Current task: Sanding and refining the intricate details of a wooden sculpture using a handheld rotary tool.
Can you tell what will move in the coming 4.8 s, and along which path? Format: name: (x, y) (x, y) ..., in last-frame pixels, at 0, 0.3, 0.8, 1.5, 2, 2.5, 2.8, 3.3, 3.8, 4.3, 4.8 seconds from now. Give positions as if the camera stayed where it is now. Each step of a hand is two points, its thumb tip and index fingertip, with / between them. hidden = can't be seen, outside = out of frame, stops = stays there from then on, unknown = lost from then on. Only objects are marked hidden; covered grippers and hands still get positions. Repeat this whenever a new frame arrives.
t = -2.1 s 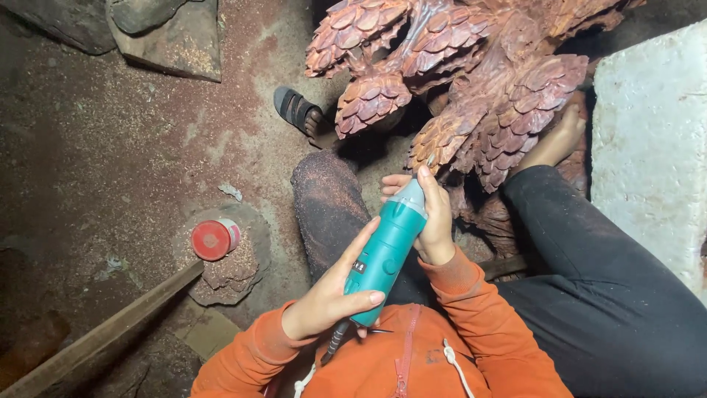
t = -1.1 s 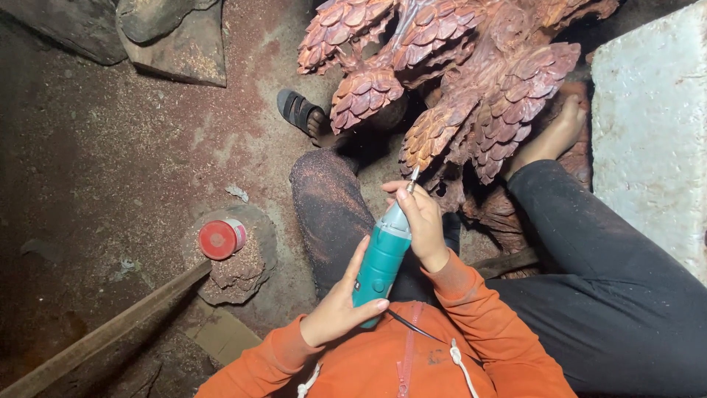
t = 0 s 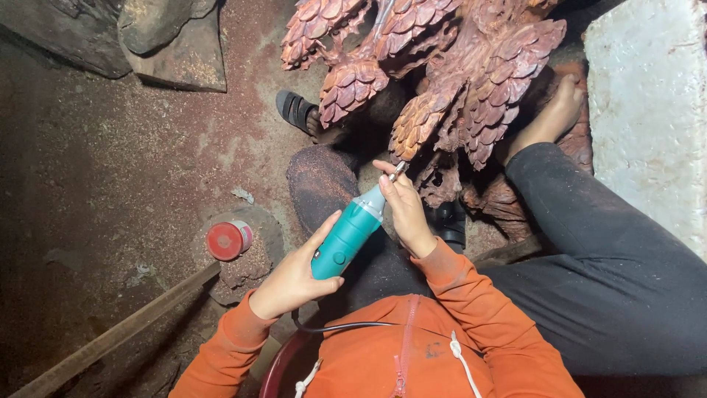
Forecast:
teal rotary tool: (351, 230) (350, 227) (358, 225) (359, 232) (394, 249) (402, 248) (371, 242) (379, 227) stops
left hand: (343, 284)/(338, 211) (342, 280)/(337, 208) (348, 280)/(345, 206) (353, 287)/(343, 213) (400, 283)/(383, 236) (411, 285)/(395, 238) (371, 278)/(359, 226) (374, 260)/(368, 211) (377, 259)/(370, 212) stops
right hand: (382, 180)/(367, 178) (384, 178)/(369, 171) (394, 175)/(376, 165) (389, 180)/(370, 180) (396, 191)/(391, 198) (403, 188)/(395, 204) (391, 192)/(388, 198) (402, 180)/(400, 193) (402, 177)/(396, 185) stops

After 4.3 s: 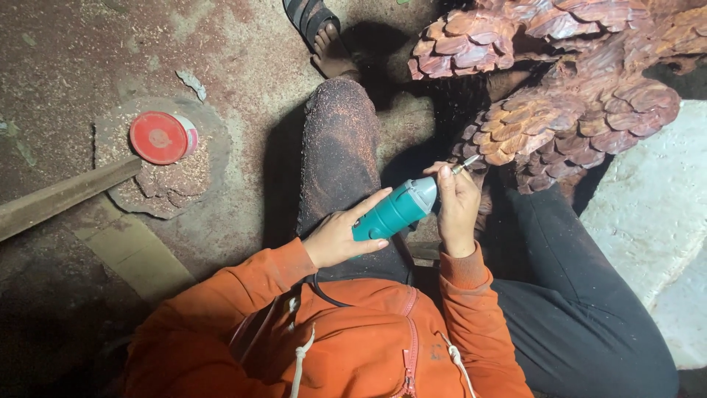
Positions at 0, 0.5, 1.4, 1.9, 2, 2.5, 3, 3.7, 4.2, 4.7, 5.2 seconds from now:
teal rotary tool: (397, 211) (400, 210) (398, 209) (398, 208) (398, 208) (397, 207) (399, 221) (416, 225) (413, 224) (409, 220) (413, 215)
left hand: (387, 246)/(391, 189) (391, 246)/(394, 189) (395, 245)/(393, 188) (398, 244)/(393, 188) (398, 243)/(392, 186) (398, 242)/(392, 184) (394, 256)/(390, 198) (413, 256)/(405, 202) (411, 255)/(400, 200) (408, 254)/(397, 198) (404, 252)/(404, 191)

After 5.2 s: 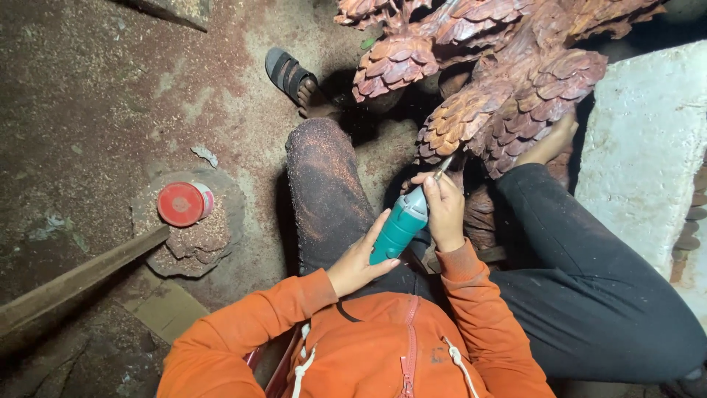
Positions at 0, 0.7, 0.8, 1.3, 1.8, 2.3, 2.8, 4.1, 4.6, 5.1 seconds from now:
teal rotary tool: (401, 227) (379, 214) (379, 212) (385, 215) (382, 208) (368, 202) (381, 203) (413, 225) (409, 216) (413, 212)
left hand: (399, 263)/(388, 208) (380, 254)/(372, 191) (379, 252)/(374, 190) (390, 253)/(377, 190) (384, 248)/(376, 182) (364, 249)/(366, 177) (375, 248)/(376, 178) (416, 271)/(398, 211) (411, 261)/(397, 197) (413, 256)/(399, 193)
right hand: (428, 179)/(411, 182) (415, 170)/(403, 187) (417, 171)/(401, 178) (420, 168)/(402, 167) (424, 162)/(405, 157) (415, 159)/(393, 155) (428, 158)/(403, 149) (439, 165)/(412, 160) (449, 155)/(421, 167) (452, 151)/(429, 164)

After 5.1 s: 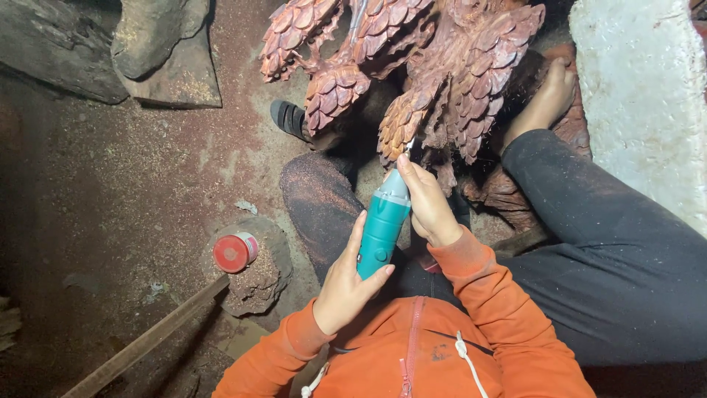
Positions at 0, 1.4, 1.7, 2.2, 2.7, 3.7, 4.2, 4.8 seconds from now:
teal rotary tool: (382, 228) (384, 231) (369, 231) (376, 228) (392, 227) (428, 207) stops
left hand: (390, 271)/(363, 214) (389, 276)/(364, 217) (369, 280)/(350, 215) (376, 277)/(356, 214) (400, 275)/(371, 216) (450, 247)/(403, 189) (459, 245)/(407, 193) (460, 250)/(407, 198)
right hand: (405, 159)/(390, 177) (409, 160)/(388, 181) (399, 164)/(383, 177) (408, 157)/(383, 178) (413, 154)/(396, 176) (418, 133)/(411, 166) (412, 134)/(410, 166) (411, 139)/(408, 167)

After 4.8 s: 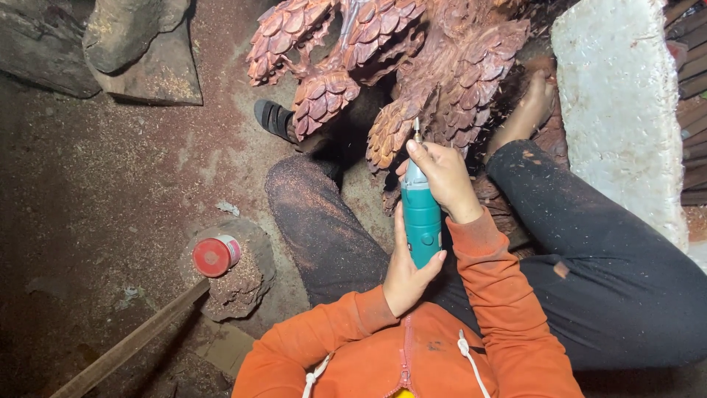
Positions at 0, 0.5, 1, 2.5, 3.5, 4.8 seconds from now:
teal rotary tool: (420, 214) (419, 218) (412, 214) (401, 248) (431, 231) (438, 226)
left hand: (450, 253)/(397, 201) (449, 257)/(399, 207) (434, 248)/(392, 196) (406, 286)/(403, 228) (447, 272)/(418, 204) (460, 258)/(422, 192)
right hand: (402, 142)/(398, 170) (402, 148)/(401, 175) (409, 148)/(406, 170) (441, 177)/(419, 200) (457, 162)/(434, 185) (454, 153)/(437, 180)

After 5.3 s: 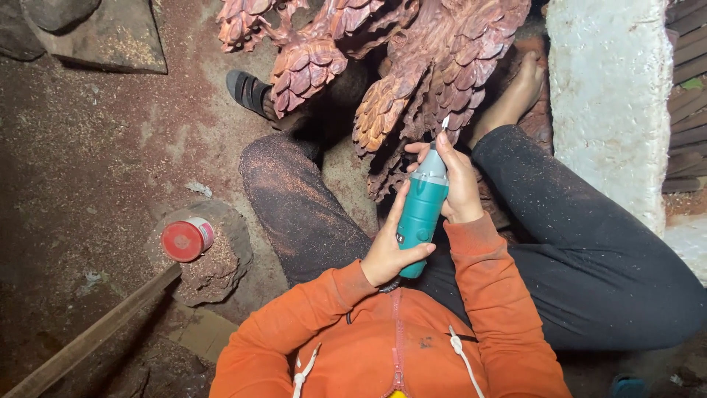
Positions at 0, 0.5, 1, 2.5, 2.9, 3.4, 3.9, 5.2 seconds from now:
teal rotary tool: (421, 210) (419, 207) (417, 208) (415, 220) (417, 223) (394, 234) (354, 260) (360, 249)
left hand: (439, 245)/(408, 175) (433, 245)/(408, 175) (431, 246)/(405, 180) (429, 255)/(404, 193) (434, 251)/(406, 192) (402, 272)/(389, 208) (361, 292)/(345, 234) (366, 276)/(349, 221)
right hand: (445, 135)/(424, 161) (447, 134)/(426, 159) (444, 140)/(422, 161) (425, 157)/(414, 173) (421, 156)/(413, 175) (421, 178)/(406, 195) (377, 207)/(364, 217) (385, 196)/(366, 210)

